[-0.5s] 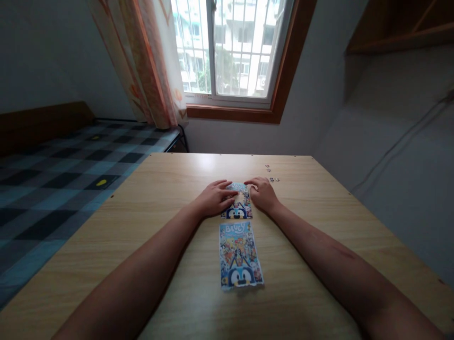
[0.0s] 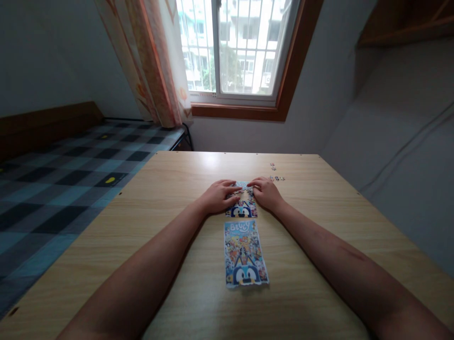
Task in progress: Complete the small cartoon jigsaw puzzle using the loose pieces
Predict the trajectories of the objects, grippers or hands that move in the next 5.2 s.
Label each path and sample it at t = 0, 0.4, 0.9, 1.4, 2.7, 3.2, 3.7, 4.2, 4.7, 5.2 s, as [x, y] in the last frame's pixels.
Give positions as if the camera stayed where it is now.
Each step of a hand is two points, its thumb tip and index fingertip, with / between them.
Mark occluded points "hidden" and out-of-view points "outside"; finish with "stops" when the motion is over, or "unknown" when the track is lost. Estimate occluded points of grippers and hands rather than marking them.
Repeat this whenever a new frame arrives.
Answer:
left hand: [239, 198]/[243, 189] [239, 198]/[243, 193] [232, 189]/[234, 185] [226, 183]/[230, 182] [210, 174]/[207, 187] [205, 178]/[208, 176] [208, 183]/[212, 180] [206, 185]/[210, 182] [204, 176]/[209, 175] [206, 175]/[211, 176]
right hand: [255, 188]/[246, 187] [255, 188]/[246, 190] [254, 188]/[246, 189] [255, 188]/[247, 189] [305, 168]/[304, 176] [297, 167]/[291, 176] [290, 170]/[284, 172] [284, 173]/[280, 168] [282, 168]/[280, 166] [282, 163]/[282, 165]

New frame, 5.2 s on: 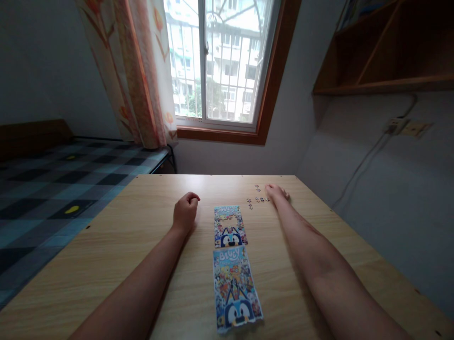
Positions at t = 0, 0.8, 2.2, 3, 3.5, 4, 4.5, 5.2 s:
small multicolored jigsaw piece: [258, 190] [259, 190] [243, 197] [263, 213] [267, 216] stops
right hand: [267, 186]/[267, 187] [261, 189]/[259, 188] [241, 199]/[238, 193] [265, 215]/[260, 214] [268, 207]/[263, 201] [273, 199]/[268, 192] [265, 200]/[262, 195] [265, 202]/[265, 198]

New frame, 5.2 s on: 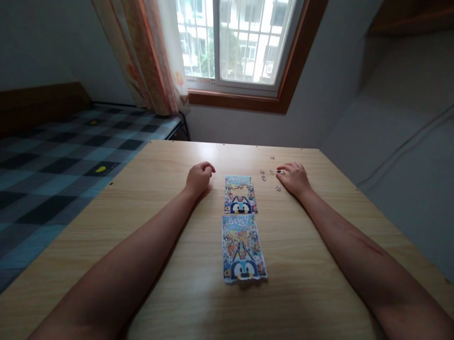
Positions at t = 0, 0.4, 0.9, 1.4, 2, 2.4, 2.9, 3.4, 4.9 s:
small dark blue jigsaw piece: [279, 172] [278, 173] [277, 170] [250, 180] [249, 184] [247, 186] [245, 186] [246, 186] [238, 192]
left hand: [209, 170]/[214, 173] [209, 170]/[215, 173] [209, 170]/[215, 173] [237, 184]/[240, 181] [250, 194]/[248, 188] [246, 191]/[246, 188] [245, 187]/[242, 187] [246, 189]/[245, 185] [238, 194]/[237, 192]
right hand: [277, 174]/[277, 170] [277, 174]/[276, 172] [278, 170]/[277, 170] [253, 181]/[246, 178] [250, 185]/[246, 172] [249, 188]/[246, 175] [246, 190]/[246, 185] [246, 189]/[249, 186] [245, 196]/[241, 197]

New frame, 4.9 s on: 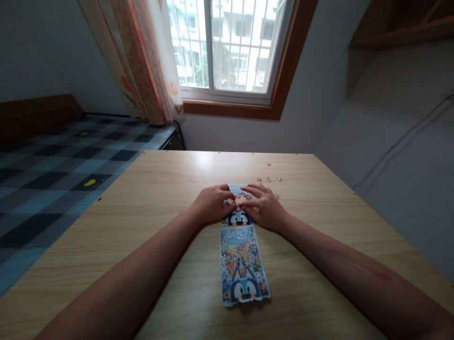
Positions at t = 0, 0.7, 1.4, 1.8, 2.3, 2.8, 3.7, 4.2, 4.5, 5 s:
left hand: [236, 204]/[235, 202] [235, 206]/[235, 204] [236, 207]/[235, 206] [237, 207]/[239, 208] [237, 207]/[240, 207] [235, 200]/[237, 198] [205, 173]/[207, 174] stops
right hand: [244, 206]/[239, 208] [243, 207]/[237, 207] [246, 203]/[241, 199] [246, 206]/[240, 206] [246, 206]/[240, 205] [263, 183]/[258, 182] [281, 194]/[278, 191] [288, 177]/[284, 171] [280, 180]/[275, 172] [264, 183]/[258, 179]

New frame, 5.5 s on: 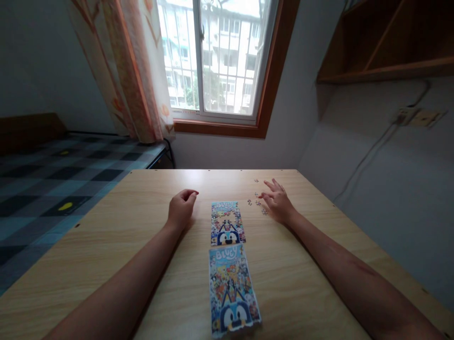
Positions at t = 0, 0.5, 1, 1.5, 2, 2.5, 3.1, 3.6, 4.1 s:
small multicolored jigsaw piece: [258, 200] [257, 203] [260, 203] [260, 205] [233, 212] [232, 211] [228, 214] stops
left hand: [196, 194]/[198, 195] [197, 194]/[199, 194] [197, 194]/[199, 195] [197, 194]/[200, 195] [231, 216]/[232, 208] [225, 214]/[225, 211] [223, 214]/[223, 213] [225, 218]/[226, 218] [225, 218]/[227, 218]
right hand: [262, 194]/[258, 198] [259, 205]/[257, 203] [261, 207]/[261, 205] [259, 206]/[262, 206] [233, 213]/[237, 212] [237, 212]/[233, 211] [237, 218]/[229, 216] [233, 222]/[226, 219] [233, 222]/[227, 219]

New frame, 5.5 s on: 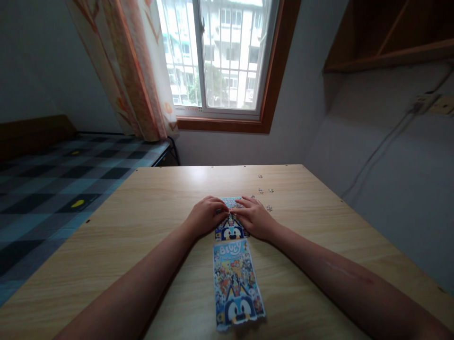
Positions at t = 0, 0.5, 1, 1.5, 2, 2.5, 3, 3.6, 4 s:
left hand: [227, 213]/[229, 214] [228, 214]/[229, 214] [228, 215]/[229, 215] [228, 215]/[229, 216] [227, 213]/[230, 214] [224, 219]/[236, 220] [210, 203]/[220, 196] [207, 195]/[203, 192] [206, 193]/[204, 191]
right hand: [236, 216]/[228, 212] [236, 216]/[229, 212] [236, 216]/[228, 212] [237, 218]/[230, 214] [236, 219]/[231, 214] [272, 183]/[271, 178] [280, 185]/[278, 181] stops

